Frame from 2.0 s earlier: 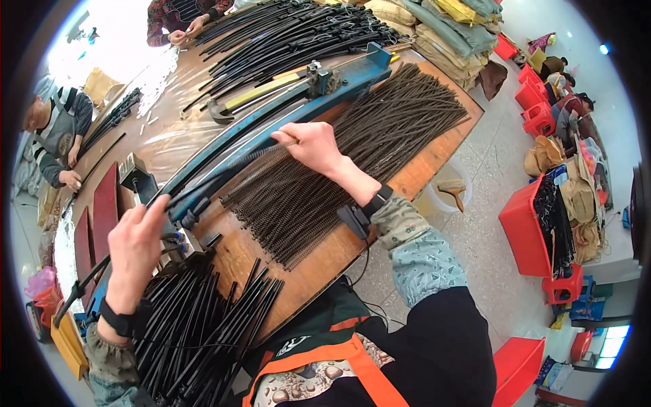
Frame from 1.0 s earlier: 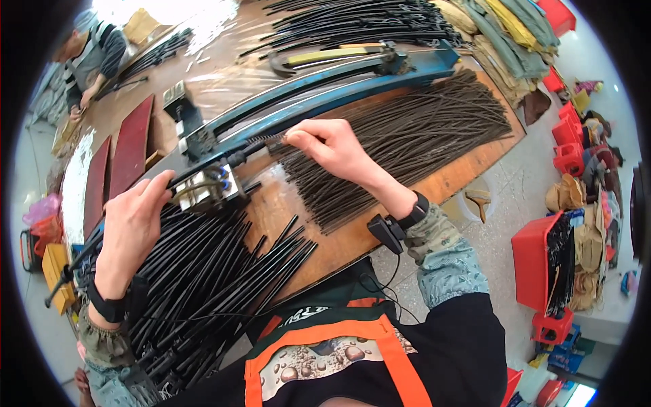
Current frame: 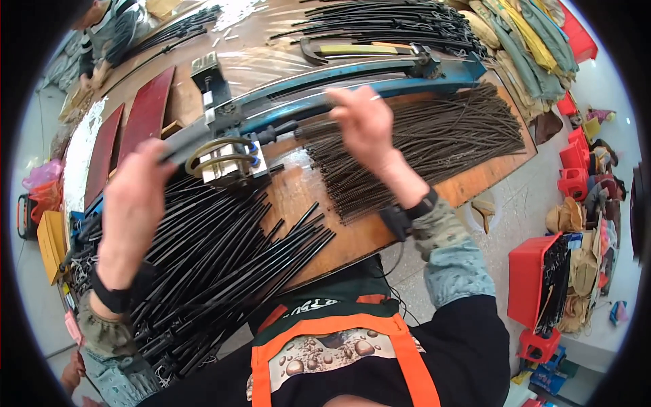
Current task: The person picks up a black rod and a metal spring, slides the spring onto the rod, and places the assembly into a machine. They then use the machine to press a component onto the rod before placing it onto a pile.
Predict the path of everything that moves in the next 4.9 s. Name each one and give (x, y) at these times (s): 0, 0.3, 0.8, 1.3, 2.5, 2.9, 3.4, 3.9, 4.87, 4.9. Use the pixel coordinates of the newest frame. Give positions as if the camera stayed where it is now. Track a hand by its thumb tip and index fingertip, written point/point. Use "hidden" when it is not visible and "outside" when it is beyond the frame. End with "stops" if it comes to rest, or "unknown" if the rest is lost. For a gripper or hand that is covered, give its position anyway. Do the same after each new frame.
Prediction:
black rod with collar: (148, 165) (78, 147) (78, 192) (127, 164) (158, 143) (165, 139) (130, 128) hidden hidden hidden
long metal spring: (341, 98) (274, 26) (171, 49) (274, 83) (264, 93) hidden hidden hidden hidden hidden
black rod with collar: hidden hidden hidden hidden hidden hidden hidden (156, 211) (165, 229) (165, 229)
left hand: (161, 163)/(164, 146) (89, 143)/(86, 127) (84, 184)/(80, 174) (164, 146)/(166, 138) (191, 126)/(185, 130) (189, 127)/(183, 129) (154, 135)/(154, 128) (209, 184)/(209, 180) (200, 225)/(214, 201) (202, 225)/(216, 201)
right hand: (329, 111)/(326, 96) (251, 88)/(249, 84) (191, 116)/(196, 114) (335, 72)/(339, 71) (322, 122)/(314, 107) (301, 142)/(295, 130) (319, 153)/(325, 146) (335, 152)/(326, 146) (265, 205)/(267, 197) (266, 204)/(269, 197)

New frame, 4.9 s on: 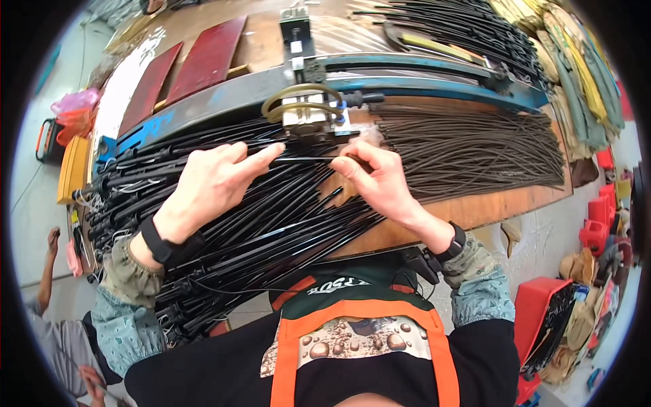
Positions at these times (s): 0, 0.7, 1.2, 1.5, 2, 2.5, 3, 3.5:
black rod with collar: (216, 165) (315, 69) (308, 63) (270, 73) (171, 54) (124, 119) (178, 97) (201, 87)
long metal spring: (432, 160) (483, 137) (458, 113) (435, 108) (374, 12) (253, 8) (358, 51) (382, 58)
left hand: (258, 170)/(283, 147) (330, 74)/(364, 61) (313, 70)/(341, 55) (276, 76)/(305, 56) (186, 52)/(198, 31) (134, 114)/(133, 97) (226, 87)/(229, 74) (269, 70)/(259, 70)
right hand: (334, 165)/(336, 159) (421, 118)/(428, 90) (414, 90)/(429, 67) (395, 102)/(398, 80) (382, 71)/(382, 61) (280, 64)/(280, 57) (417, 57)/(418, 56) (431, 61)/(435, 61)

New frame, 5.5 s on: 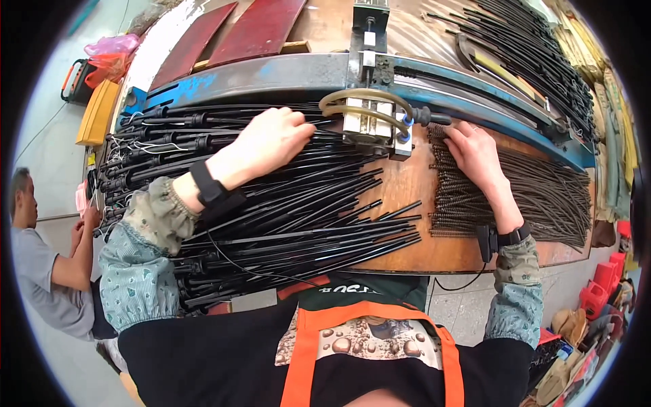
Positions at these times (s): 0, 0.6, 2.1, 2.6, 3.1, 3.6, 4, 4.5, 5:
black rod with collar: (239, 135) (249, 147) (445, 84) (451, 85) (436, 94) (374, 59) (298, 55) (154, 55) (162, 68)
long metal spring: hidden (506, 194) (556, 180) (552, 170) (548, 183) (525, 179) (505, 127) outside outside
left hand: (299, 138)/(303, 131) (297, 159)/(312, 138) (468, 108)/(481, 101) (462, 108)/(479, 101) (451, 106)/(470, 103) (398, 75)/(430, 71) (328, 62)/(352, 50) (176, 46)/(178, 27) (179, 63)/(177, 49)
right hand: (448, 142)/(451, 133) (435, 170)/(438, 164) (524, 144)/(536, 132) (543, 146)/(545, 149) (521, 139)/(526, 134) (489, 145)/(491, 131) (473, 115)/(478, 98) (357, 39)/(357, 37) (327, 48)/(332, 44)

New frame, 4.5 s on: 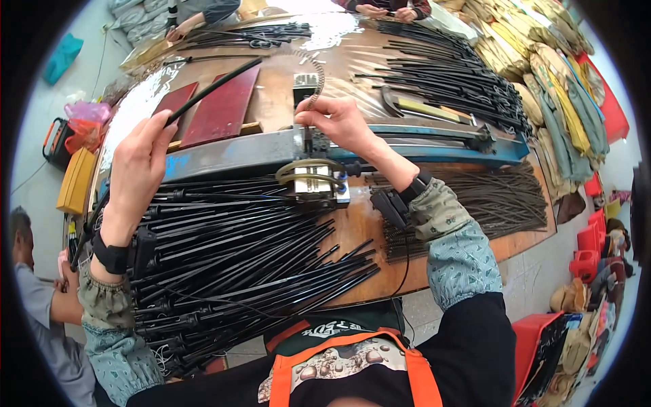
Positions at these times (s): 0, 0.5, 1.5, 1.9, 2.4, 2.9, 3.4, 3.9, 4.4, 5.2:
black rod with collar: (153, 132) (153, 144) (214, 140) (226, 138) (243, 134) (212, 122) hidden hidden hidden hidden
long metal spring: (308, 57) (264, 79) (371, 126) (357, 126) hidden hidden hidden hidden hidden hidden
black rod with collar: hidden hidden hidden hidden hidden hidden (203, 206) (248, 222) (303, 206) (372, 142)
long metal spring: hidden hidden hidden hidden hidden hidden hidden (434, 217) (450, 224) (478, 181)
left hand: (169, 127)/(169, 112) (167, 141)/(164, 129) (276, 132)/(268, 132) (270, 135)/(263, 136) (266, 131)/(261, 133) (234, 135)/(239, 125) (264, 200)/(263, 194) (289, 233)/(301, 218) (324, 214)/(339, 199) (380, 142)/(397, 134)
right hand: (298, 116)/(298, 114) (277, 125)/(280, 122) (409, 127)/(413, 128) (393, 144)/(388, 130) (368, 175)/(366, 163) (406, 186)/(417, 175) (395, 199)/(382, 193) (366, 219)/(359, 210) (383, 215)/(392, 191) (444, 153)/(454, 143)

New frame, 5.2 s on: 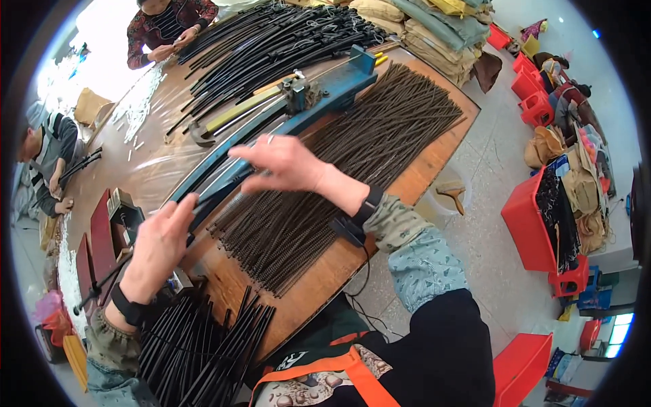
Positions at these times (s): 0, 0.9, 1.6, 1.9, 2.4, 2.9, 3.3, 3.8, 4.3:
black rod with collar: (168, 226) (116, 288) (75, 340) (83, 333) (110, 284) (114, 286) (118, 278) (121, 267) (90, 278)
long metal spring: (315, 148) (230, 198) (87, 209) (96, 236) (179, 197) (182, 193) (170, 203) hidden hidden
left hand: (177, 216)/(182, 196) (127, 283)/(124, 262) (76, 332)/(72, 327) (86, 326)/(82, 322) (131, 259)/(129, 260) (135, 252)/(134, 257) (132, 255)/(131, 260) (131, 256)/(129, 260) (119, 284)/(114, 282)
right hand: (255, 156)/(257, 136) (209, 217)/(201, 206) (117, 248)/(118, 243) (125, 255)/(128, 247) (221, 151)/(225, 147) (216, 155)/(222, 151) (211, 216)/(192, 209) (206, 234)/(199, 224) (239, 231)/(238, 218)

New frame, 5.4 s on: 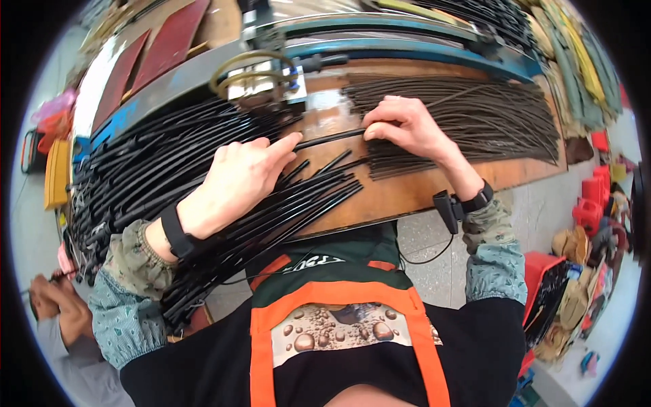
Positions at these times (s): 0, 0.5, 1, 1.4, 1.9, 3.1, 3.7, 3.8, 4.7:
black rod with collar: (234, 163) (281, 138) (324, 55) (346, 30) (334, 34) (207, 62) (121, 55) (108, 52) (94, 109)
long metal spring: (453, 97) (480, 113) (495, 89) (500, 98) (499, 86) (435, 72) outside outside (214, 10)
left hand: (289, 161)/(292, 144) (331, 142)/(341, 123) (360, 66)/(382, 47) (361, 39)/(384, 31) (355, 44)/(383, 36) (236, 71)/(266, 41) (145, 45)/(155, 18) (124, 44)/(131, 21) (116, 92)/(116, 78)
right hand: (367, 132)/(366, 122) (402, 125)/(402, 114) (439, 86)/(459, 62) (456, 67)/(466, 54) (448, 59)/(457, 49) (390, 69)/(397, 50) (388, 43)/(389, 31) (356, 26)/(355, 17) (284, 18)/(286, 15)

